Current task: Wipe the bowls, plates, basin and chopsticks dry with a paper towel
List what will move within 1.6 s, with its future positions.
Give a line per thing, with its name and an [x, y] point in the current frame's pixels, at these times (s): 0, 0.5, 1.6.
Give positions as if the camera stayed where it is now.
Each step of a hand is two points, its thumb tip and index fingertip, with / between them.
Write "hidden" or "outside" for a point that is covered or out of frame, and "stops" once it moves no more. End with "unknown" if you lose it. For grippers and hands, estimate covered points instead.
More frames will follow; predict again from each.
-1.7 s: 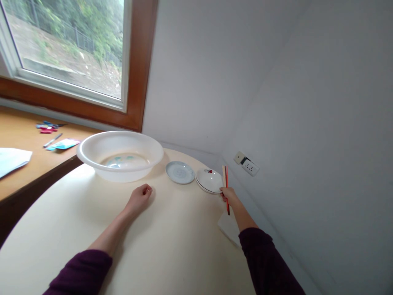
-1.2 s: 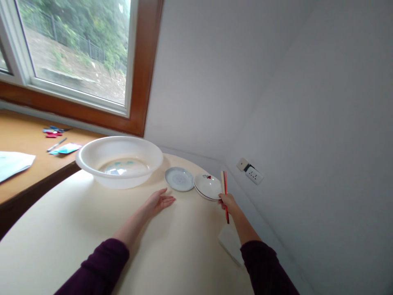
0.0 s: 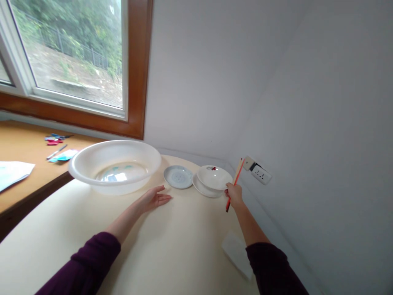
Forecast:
white plate with red motif: [214, 178] [193, 194] [186, 205]
bunch of red and wooden chopsticks: [235, 185] [217, 198] [213, 206]
left hand: [166, 187]/[166, 189] [176, 200]/[181, 213] [177, 210]/[178, 211]
right hand: [224, 181]/[225, 183] [205, 196]/[207, 202] [205, 202]/[204, 208]

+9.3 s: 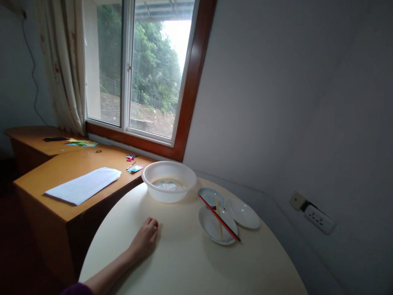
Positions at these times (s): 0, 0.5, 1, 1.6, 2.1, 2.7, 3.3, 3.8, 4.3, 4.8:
white plate with red motif: [217, 225] [217, 225] [217, 225] [217, 225] [219, 223] [222, 221] [225, 226] stops
left hand: [156, 228]/[159, 230] [156, 228]/[159, 229] [157, 229]/[158, 230] [197, 218]/[197, 225] [206, 216]/[204, 206] [207, 220]/[207, 207] [181, 225]/[174, 228] [174, 273]/[177, 237] [180, 286]/[183, 248] [180, 287]/[183, 248]

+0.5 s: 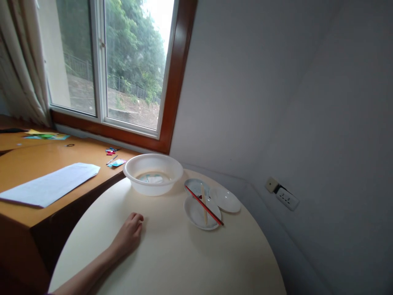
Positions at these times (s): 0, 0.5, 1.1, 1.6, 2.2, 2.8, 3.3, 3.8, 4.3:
left hand: [141, 222]/[144, 223] [142, 223]/[144, 224] [184, 208]/[184, 215] [192, 206]/[191, 196] [193, 210]/[193, 197] [167, 217]/[160, 221] [160, 264]/[163, 229] [166, 275]/[169, 238] [167, 276]/[169, 238]

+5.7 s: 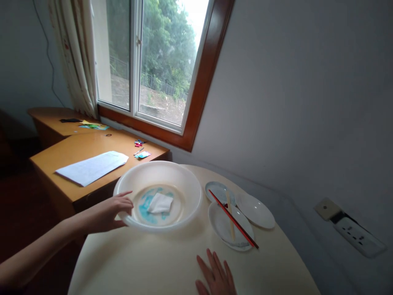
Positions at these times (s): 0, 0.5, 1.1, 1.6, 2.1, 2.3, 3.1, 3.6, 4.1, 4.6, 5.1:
large white plastic basin: hidden [142, 234] [150, 243] [156, 249] [155, 252] [152, 250] [161, 239] [174, 250] [161, 249] [150, 220] [140, 212]
white paper towel: [160, 204] [160, 204] [152, 227] [168, 215] [123, 270] [150, 214] [149, 240] [153, 244] [176, 195] [132, 244] [164, 228]
right hand: [197, 278]/[196, 258] [197, 271]/[192, 248] [150, 257]/[154, 222] [171, 224]/[166, 204] [117, 282]/[106, 263] [153, 222]/[143, 206] [146, 244]/[133, 231] [164, 264]/[144, 245] [181, 213]/[169, 194] [119, 282]/[120, 249] [151, 251]/[156, 228]

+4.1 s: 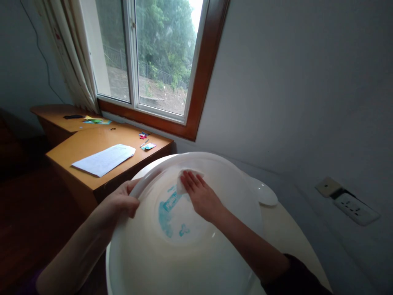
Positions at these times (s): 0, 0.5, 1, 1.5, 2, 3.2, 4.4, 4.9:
large white plastic basin: [183, 220] [169, 198] [159, 191] [153, 184] [164, 178] hidden [160, 220] [145, 217]
white paper towel: [185, 181] [151, 222] [176, 209] [153, 209] [167, 200] [168, 201] [143, 176] [177, 191]
left hand: [135, 213]/[162, 176] [129, 200]/[139, 163] [134, 184]/[144, 157] [124, 206]/[119, 197] [140, 199]/[130, 180] unknown
right hand: [194, 194]/[181, 179] [149, 247]/[145, 224] [170, 226]/[171, 209] [145, 224]/[143, 209] [155, 210]/[156, 199] [154, 210]/[156, 200] [160, 181]/[142, 175] [182, 192]/[173, 194]

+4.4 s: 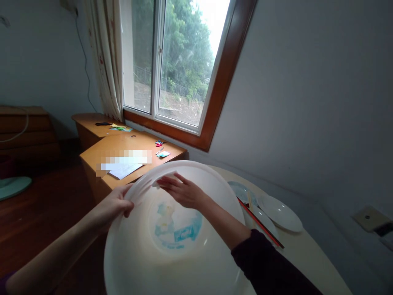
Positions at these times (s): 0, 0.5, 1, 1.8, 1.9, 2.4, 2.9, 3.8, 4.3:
large white plastic basin: [176, 228] [163, 223] [167, 225] [157, 212] [155, 209] [164, 205] [169, 188] [172, 185] [170, 189]
white paper towel: [161, 183] [190, 201] [136, 172] [209, 205] [209, 217] [180, 242] [166, 224] [180, 216] [173, 231]
left hand: [127, 209]/[150, 186] [122, 204]/[142, 179] [127, 202]/[134, 197] [124, 199]/[131, 188] [124, 197]/[126, 190] [141, 177]/[152, 163] [145, 210]/[140, 193] [142, 194]/[141, 179] [138, 195]/[136, 181]
right hand: [176, 189]/[160, 182] [194, 203]/[186, 204] [142, 187]/[125, 174] [211, 218]/[204, 210] [207, 235]/[200, 221] [175, 271]/[173, 242] [160, 239]/[161, 219] [177, 227]/[176, 214] [172, 246]/[168, 226]

